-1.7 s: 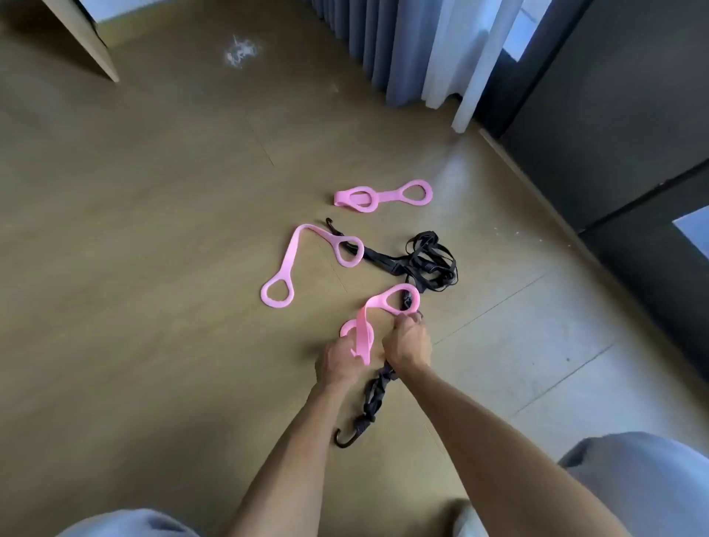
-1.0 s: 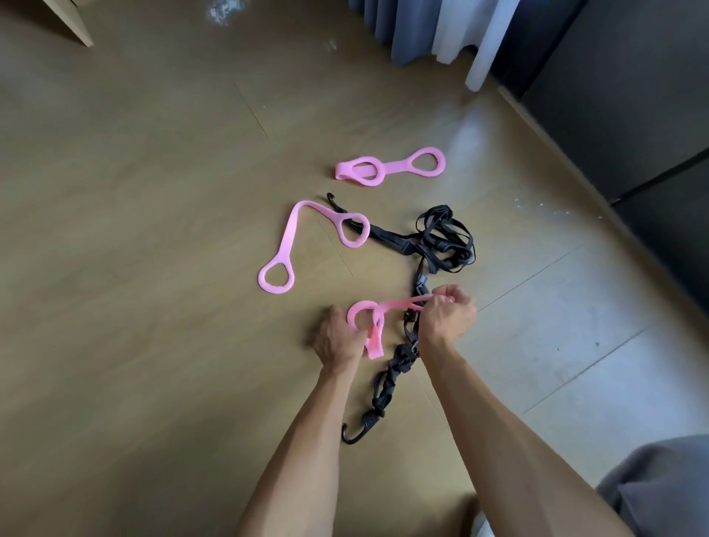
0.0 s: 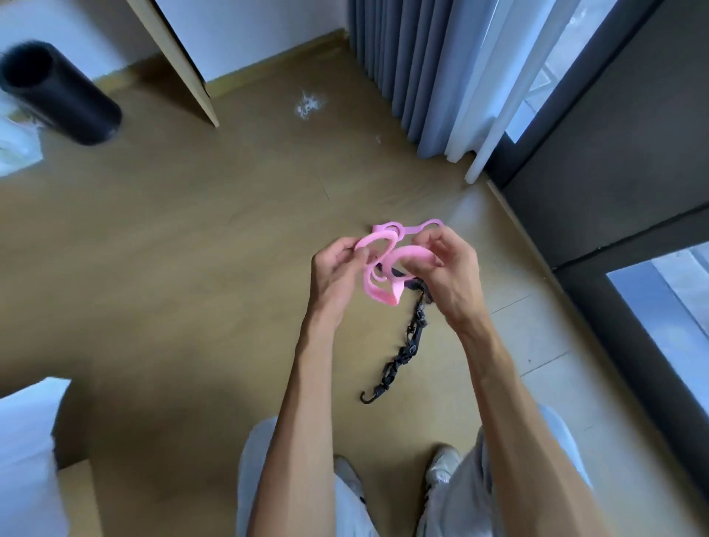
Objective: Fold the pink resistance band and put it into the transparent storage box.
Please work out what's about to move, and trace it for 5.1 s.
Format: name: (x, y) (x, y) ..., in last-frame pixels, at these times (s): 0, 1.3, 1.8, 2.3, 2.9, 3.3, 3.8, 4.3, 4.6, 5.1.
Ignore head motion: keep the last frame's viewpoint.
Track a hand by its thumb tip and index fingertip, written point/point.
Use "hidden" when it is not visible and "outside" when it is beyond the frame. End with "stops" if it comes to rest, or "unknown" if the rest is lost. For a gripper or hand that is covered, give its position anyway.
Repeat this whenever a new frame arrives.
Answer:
pink resistance band: (389, 282) hidden hidden hidden outside outside outside outside outside outside

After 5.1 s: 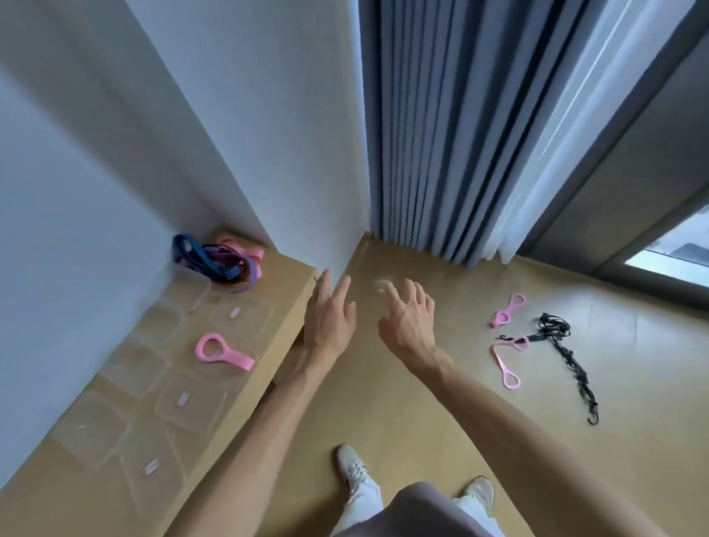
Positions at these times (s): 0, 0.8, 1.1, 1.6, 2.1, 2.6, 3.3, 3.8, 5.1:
pink resistance band: (495, 351) (495, 351) (495, 351) (495, 351) (508, 362) (505, 366) (608, 296) (685, 199) (413, 316)
left hand: (350, 303)/(345, 276) (655, 327)/(663, 307) (620, 318)/(634, 308) (558, 333)/(563, 327) (515, 344)/(517, 343) (517, 345)/(517, 347) (596, 291)/(595, 289) (685, 171)/(702, 175) (369, 295)/(350, 285)
right hand: (390, 323)/(387, 284) outside (666, 342)/(663, 325) (584, 347)/(583, 342) (525, 373)/(525, 371) (521, 376)/(521, 375) (626, 287)/(624, 291) outside/(706, 168) (421, 330)/(423, 328)

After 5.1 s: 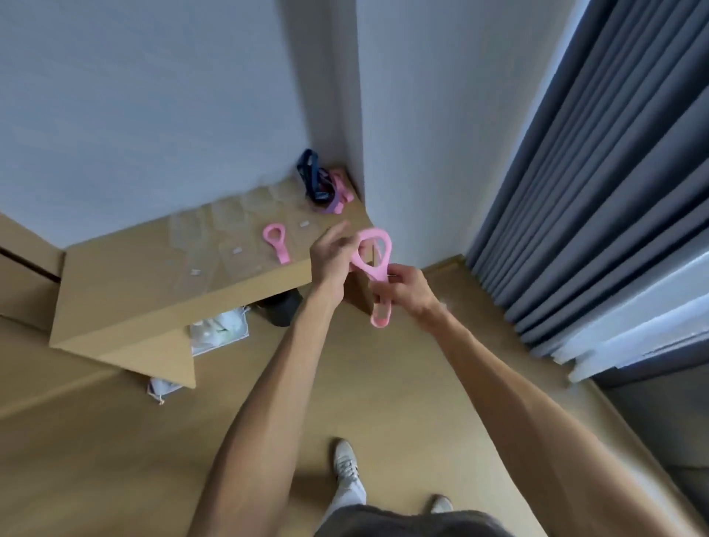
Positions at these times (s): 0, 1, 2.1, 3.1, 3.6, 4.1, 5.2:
pink resistance band: (379, 279) (257, 227) (268, 233) stops
left hand: (358, 240)/(353, 226) (237, 222)/(240, 223) (264, 190)/(269, 180) (459, 340)/(478, 325) (572, 389)/(588, 382) (640, 394)/(652, 391) (572, 410)/(572, 408)
right hand: (374, 290)/(377, 291) (263, 237)/(266, 228) (283, 205)/(289, 191) (479, 385)/(509, 366) (610, 438)/(631, 433) (688, 436)/(700, 437) (587, 435)/(592, 431)

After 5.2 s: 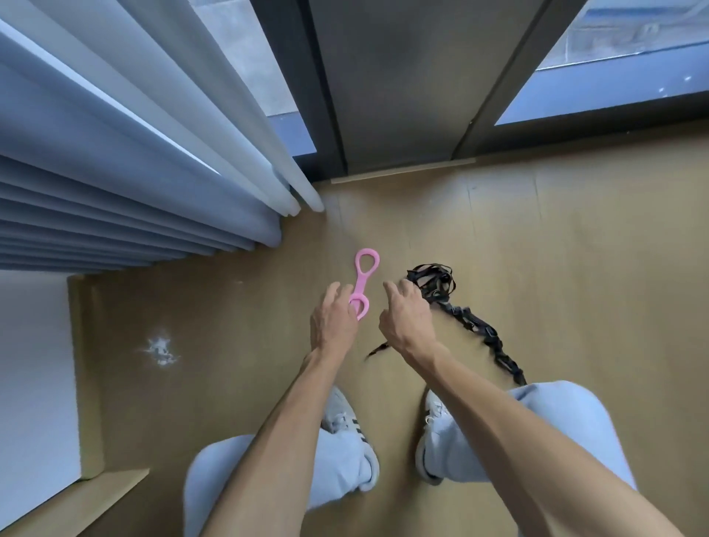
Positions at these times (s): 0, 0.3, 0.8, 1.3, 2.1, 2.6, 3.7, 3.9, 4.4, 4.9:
pink resistance band: (360, 288) (360, 288) (356, 292) (349, 291) (342, 293) hidden hidden hidden hidden outside
left hand: (348, 305)/(347, 297) (351, 297)/(353, 292) (343, 304)/(349, 302) (347, 294)/(350, 286) (336, 266)/(338, 263) unknown
right hand: (390, 311)/(388, 291) (387, 291)/(383, 277) (366, 278)/(364, 272) (366, 272)/(365, 272) (339, 258)/(335, 250) unknown

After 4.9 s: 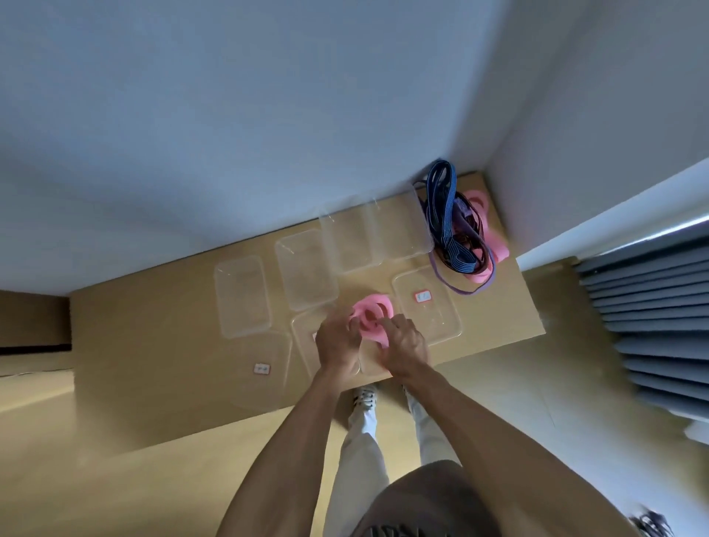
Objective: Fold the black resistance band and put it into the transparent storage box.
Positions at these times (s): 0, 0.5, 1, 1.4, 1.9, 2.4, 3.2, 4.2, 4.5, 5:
pink resistance band: (378, 329) (388, 342) stops
left hand: (351, 316)/(353, 320) (401, 277)/(412, 265) (619, 456)/(640, 422) outside outside outside outside outside outside outside
right hand: (383, 344)/(380, 317) (443, 326)/(446, 280) (641, 522)/(693, 489) outside outside outside outside outside outside outside

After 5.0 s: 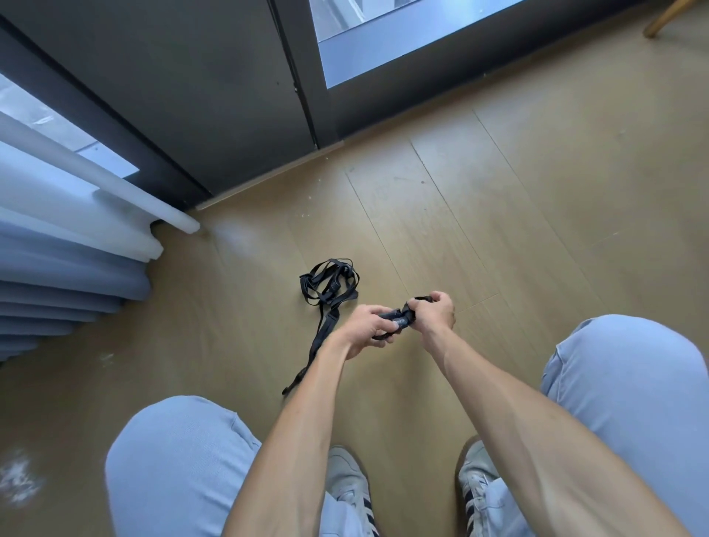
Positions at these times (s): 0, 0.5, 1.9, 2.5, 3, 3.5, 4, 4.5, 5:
black resistance band with hooks: (400, 318) (392, 289) (369, 397) hidden hidden hidden hidden hidden hidden
left hand: (395, 332)/(401, 324) (369, 270)/(369, 257) (196, 457)/(250, 430) unknown
right hand: (410, 303)/(427, 294) (401, 290)/(380, 290) (418, 530)/(377, 428) unknown

